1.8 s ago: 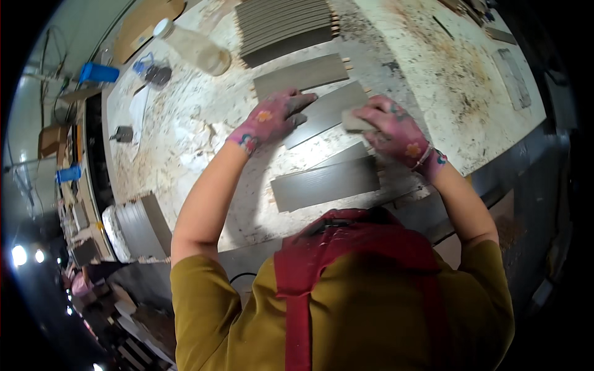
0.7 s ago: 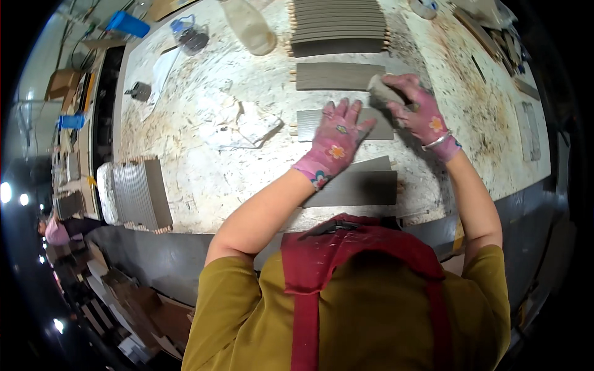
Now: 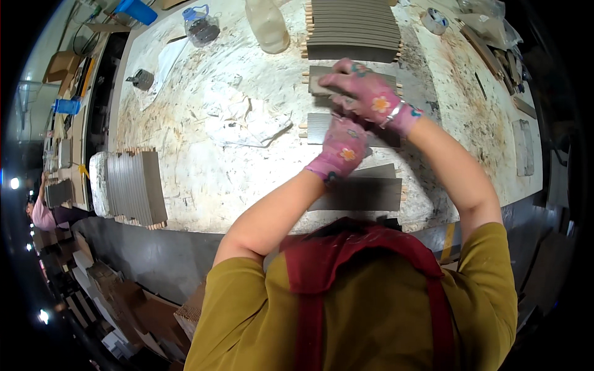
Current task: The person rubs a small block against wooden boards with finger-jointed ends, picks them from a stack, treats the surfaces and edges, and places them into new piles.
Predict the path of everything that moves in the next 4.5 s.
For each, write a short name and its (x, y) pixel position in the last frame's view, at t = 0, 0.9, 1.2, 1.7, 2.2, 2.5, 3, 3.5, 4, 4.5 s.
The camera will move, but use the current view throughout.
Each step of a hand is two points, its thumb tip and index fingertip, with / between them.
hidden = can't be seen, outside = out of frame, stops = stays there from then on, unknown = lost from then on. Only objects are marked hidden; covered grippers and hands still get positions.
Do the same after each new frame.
small grey sanding block: (324, 85) (356, 105) (295, 122) (436, 124) (441, 159) (404, 158) (371, 165) (383, 155) (405, 93) (425, 117)
grey wooden board with pegged ends: (354, 130) (335, 133) (337, 131) (348, 130) (370, 199) (365, 193) (354, 195) stops
grey wooden board with pegged ends: (354, 81) (354, 81) (354, 81) (354, 81) (354, 81) (354, 81) (354, 81) (354, 81) (367, 103) (361, 101)
left hand: (365, 142)/(372, 124) (351, 165)/(354, 142) (346, 172)/(346, 149) (340, 150)/(345, 116) (353, 213)/(369, 173) (343, 211)/(356, 166) (295, 147)/(295, 116) (329, 117)/(332, 86) (357, 121)/(360, 88) (353, 131)/(361, 102)
right hand: (336, 99)/(323, 85) (360, 116)/(357, 99) (300, 130)/(292, 118) (435, 136)/(435, 119) (444, 165)/(446, 149) (416, 167)/(408, 148) (380, 174)/(374, 153) (391, 165)/(391, 147) (402, 96)/(409, 86) (423, 122)/(428, 111)

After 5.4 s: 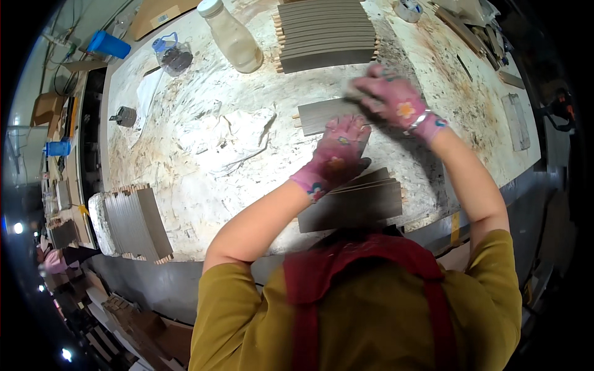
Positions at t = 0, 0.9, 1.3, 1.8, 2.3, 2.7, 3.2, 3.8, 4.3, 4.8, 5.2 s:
small grey sanding block: (358, 95) (320, 81) (412, 89) (382, 90) (327, 105) (318, 81) (299, 130) (431, 147) (416, 158) (426, 156) (409, 157)
grey wooden board with pegged ends: (342, 114) (344, 114) (338, 94) (341, 95) (339, 112) (340, 112) (343, 113) (347, 110) (337, 91) (317, 164) (342, 207)
left hand: (365, 156)/(366, 127) (365, 145)/(364, 112) (322, 91)/(320, 80) (333, 116)/(339, 85) (369, 154)/(367, 123) (366, 154)/(366, 121) (308, 106)/(316, 94) (339, 138)/(354, 95) (327, 104)/(329, 75) (307, 156)/(303, 137) (335, 211)/(340, 181)
right hand: (366, 104)/(357, 88) (328, 94)/(316, 81) (416, 92)/(413, 80) (380, 98)/(383, 85) (338, 110)/(329, 93) (319, 90)/(312, 83) (311, 134)/(299, 129) (430, 157)/(430, 137) (412, 166)/(414, 149) (424, 167)/(428, 150) (409, 169)/(411, 151)

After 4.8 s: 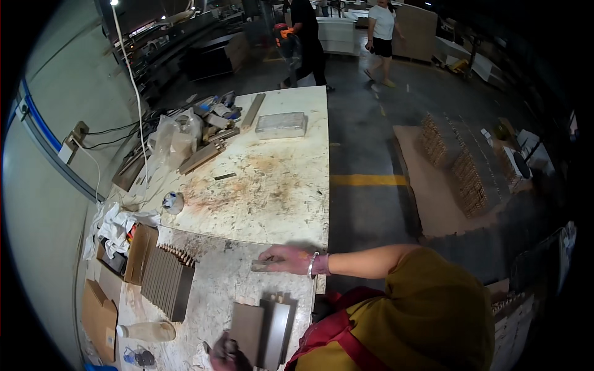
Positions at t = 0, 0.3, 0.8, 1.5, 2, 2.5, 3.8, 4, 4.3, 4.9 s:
small grey sanding block: (261, 265) (255, 282) (225, 314) (229, 315) (239, 273) (236, 269) (248, 269) (251, 253) (256, 258) (237, 258)
grey wooden board with pegged ends: (245, 338) (269, 341) (269, 335) (278, 338) (276, 335) (270, 333) stops
left hand: (232, 343)/(225, 336) (270, 346)/(249, 336) (284, 347)/(252, 333) (287, 364)/(252, 352) (290, 363)/(251, 361) (286, 348)/(269, 342) (239, 344)/(218, 329) (227, 328)/(226, 327) (240, 325)/(232, 312) (209, 302)/(190, 288)
right hand: (267, 271)/(259, 260) (261, 287)/(254, 276) (233, 319)/(225, 309) (236, 313)/(229, 307) (244, 268)/(237, 268) (244, 265)/(235, 263) (252, 261)/(245, 259) (260, 247)/(251, 249) (263, 252)/(253, 253) (238, 253)/(236, 251)

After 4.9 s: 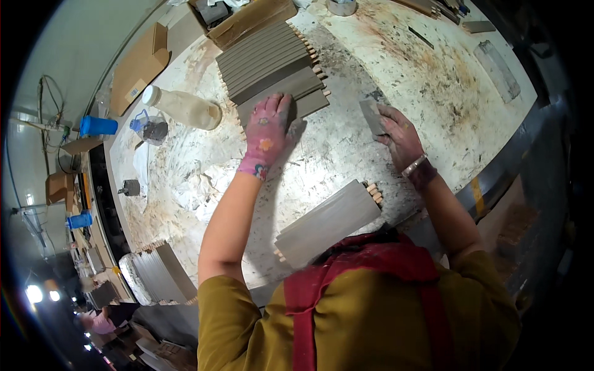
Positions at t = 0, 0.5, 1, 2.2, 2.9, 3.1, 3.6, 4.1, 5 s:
small grey sanding block: (373, 117) (371, 112) (331, 87) (263, 164) (281, 158) (269, 182) (271, 170) (274, 148) (362, 109)
grey wooden board with pegged ends: (281, 96) (295, 103) (304, 121) (308, 154) (308, 158) (307, 161) (307, 156) (311, 152) (308, 131)
grey wooden board with pegged ends: (297, 108) (301, 116) (284, 111) stops
left hand: (293, 125)/(289, 94) (290, 123)/(286, 100) (312, 140)/(299, 105) (291, 201)/(296, 181) (330, 184)/(329, 167) (325, 190)/(327, 173) (323, 189)/(328, 172) (326, 188)/(329, 174) (310, 155)/(298, 124)
right hand: (384, 117)/(376, 109) (376, 111)/(371, 104) (332, 95)/(335, 77) (271, 167)/(261, 156) (295, 160)/(278, 150) (282, 182)/(266, 181) (285, 169)/(269, 169) (284, 152)/(270, 146) (363, 110)/(363, 98)

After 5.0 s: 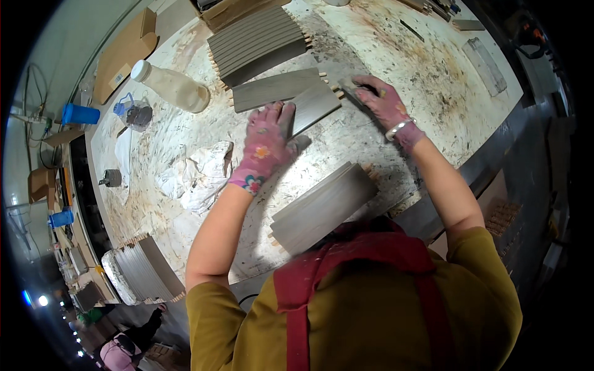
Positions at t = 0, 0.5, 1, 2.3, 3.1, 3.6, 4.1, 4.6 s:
small grey sanding block: (354, 92) (351, 117) (251, 139) (370, 115) (394, 138) (370, 136) (341, 103) (331, 89)
grey wooden board with pegged ends: (299, 112) (296, 119) (283, 127) (284, 124) (303, 191) (329, 204) (321, 212) (321, 212)
grey wooden board with pegged ends: (276, 89) (276, 89) (276, 89) (276, 89) (276, 89) (276, 89) (274, 86) (290, 110)
left hand: (301, 136)/(289, 105) (293, 142)/(296, 112) (313, 167)/(309, 143) (251, 132)/(251, 116) (288, 189)/(292, 163) (335, 234)/(325, 177) (284, 101)/(273, 70) (301, 124)/(290, 91)
right hand: (356, 93)/(354, 81) (353, 125)/(350, 109) (266, 143)/(250, 132) (382, 125)/(368, 117) (398, 146)/(397, 123) (380, 138)/(372, 122) (348, 100)/(343, 92) (329, 98)/(330, 81)

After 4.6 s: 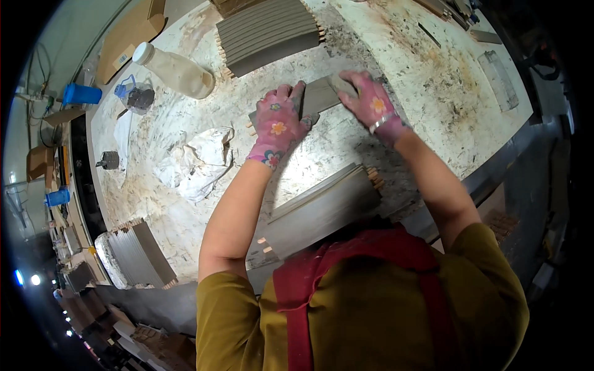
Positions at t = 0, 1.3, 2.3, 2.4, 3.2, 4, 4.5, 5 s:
small grey sanding block: (343, 86) (292, 91) (364, 76) (364, 76) (326, 69) (260, 149) (376, 84) (253, 141)
grey wooden board with pegged ends: (298, 104) (298, 109) (311, 150) (312, 151) (293, 105) (295, 104) (286, 108) (288, 109)
left hand: (308, 119)/(300, 84) (330, 148)/(319, 111) (305, 131)/(294, 105) (303, 128)/(289, 103) (280, 120)/(278, 94) (261, 121)/(271, 97) (308, 122)/(309, 94) (339, 130)/(329, 99)
right hand: (339, 95)/(342, 78) (300, 97)/(289, 86) (364, 79)/(361, 68) (365, 78)/(361, 68) (327, 74)/(328, 64) (270, 154)/(259, 151) (381, 93)/(370, 75) (269, 136)/(250, 140)

